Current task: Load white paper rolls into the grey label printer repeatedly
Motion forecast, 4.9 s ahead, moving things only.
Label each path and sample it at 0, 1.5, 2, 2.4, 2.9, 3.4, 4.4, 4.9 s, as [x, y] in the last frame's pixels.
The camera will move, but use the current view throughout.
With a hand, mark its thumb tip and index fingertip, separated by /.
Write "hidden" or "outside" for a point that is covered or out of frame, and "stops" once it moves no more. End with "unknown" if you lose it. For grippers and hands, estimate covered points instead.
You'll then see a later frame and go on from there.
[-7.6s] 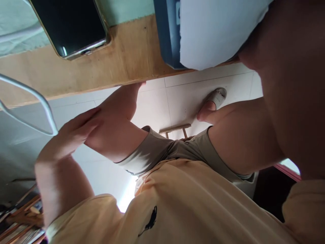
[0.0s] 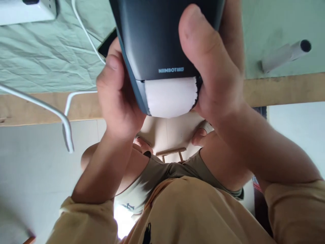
grey label printer: [165, 51] [190, 55] [187, 57] [196, 56] [200, 56] [191, 70] [195, 65] [192, 65]
thick white paper roll: hidden [182, 97] hidden [193, 58] [204, 68] [284, 35] [244, 59] [244, 59]
thin white paper roll with wide black core: [285, 56] [285, 56] [285, 56] [285, 56] [285, 56] [280, 57] [273, 57] [294, 37]

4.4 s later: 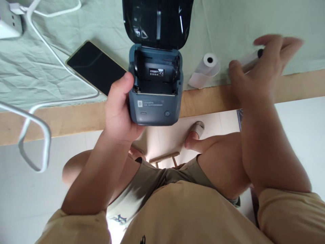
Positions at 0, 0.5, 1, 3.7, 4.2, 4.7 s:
grey label printer: [156, 78] [156, 77] [150, 79] [163, 89] [171, 77] [141, 82]
thin white paper roll with wide black core: [250, 61] [265, 41] [162, 58] [175, 122] [182, 109] [143, 111]
left hand: [130, 63]/[156, 74] [123, 62]/[155, 71] [129, 71]/[144, 73] unknown
right hand: [239, 71]/[256, 41] [259, 56]/[274, 25] [158, 81]/[160, 56] [176, 104]/[175, 37] [189, 82]/[188, 27] [149, 95]/[151, 33]

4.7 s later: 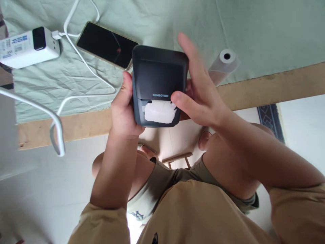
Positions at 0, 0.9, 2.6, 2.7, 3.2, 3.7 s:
thick white paper roll: [223, 65] [223, 65] [223, 65] [223, 65] [219, 55] hidden
thin white paper roll with wide black core: [159, 112] [164, 81] [243, 24] stops
left hand: [126, 65]/[159, 65] [133, 72]/[152, 74] [132, 70]/[157, 69] [133, 70]/[157, 67] [132, 71]/[155, 67] [134, 72]/[154, 72]
right hand: [168, 97]/[168, 39] outside/[201, 33] [244, 36]/[234, 16] [219, 56]/[218, 39] [215, 62]/[228, 10] [174, 60]/[172, 24]

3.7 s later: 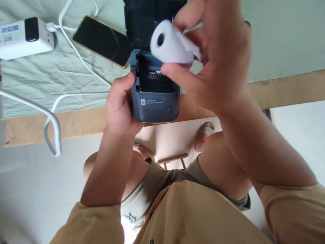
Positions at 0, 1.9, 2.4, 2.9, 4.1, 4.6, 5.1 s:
grey label printer: [155, 81] [150, 79] [150, 80] [152, 86] [154, 84] [149, 84] [157, 82]
thick white paper roll: [173, 45] [150, 86] [154, 102] [154, 117] [156, 108] [147, 110] [159, 89]
left hand: [131, 72]/[152, 72] [147, 90]/[141, 69] [152, 98]/[129, 53] unknown
right hand: [172, 62]/[171, 26] [177, 66]/[165, 41] [162, 81]/[154, 66] [159, 92]/[154, 46] [160, 85]/[161, 44] [161, 101]/[149, 45] [175, 13]/[170, 50]

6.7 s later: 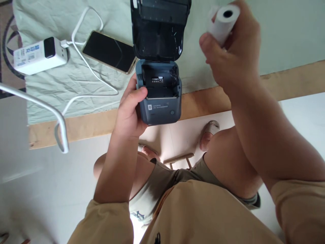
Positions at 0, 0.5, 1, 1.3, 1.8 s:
thick white paper roll: [222, 26] [193, 60] stops
thin white paper roll with wide black core: [224, 42] [224, 42] [232, 21] [216, 7] [158, 76]
right hand: [204, 44]/[213, 33] [225, 35]/outside [232, 35]/outside [210, 41]/outside [167, 77]/[164, 82]

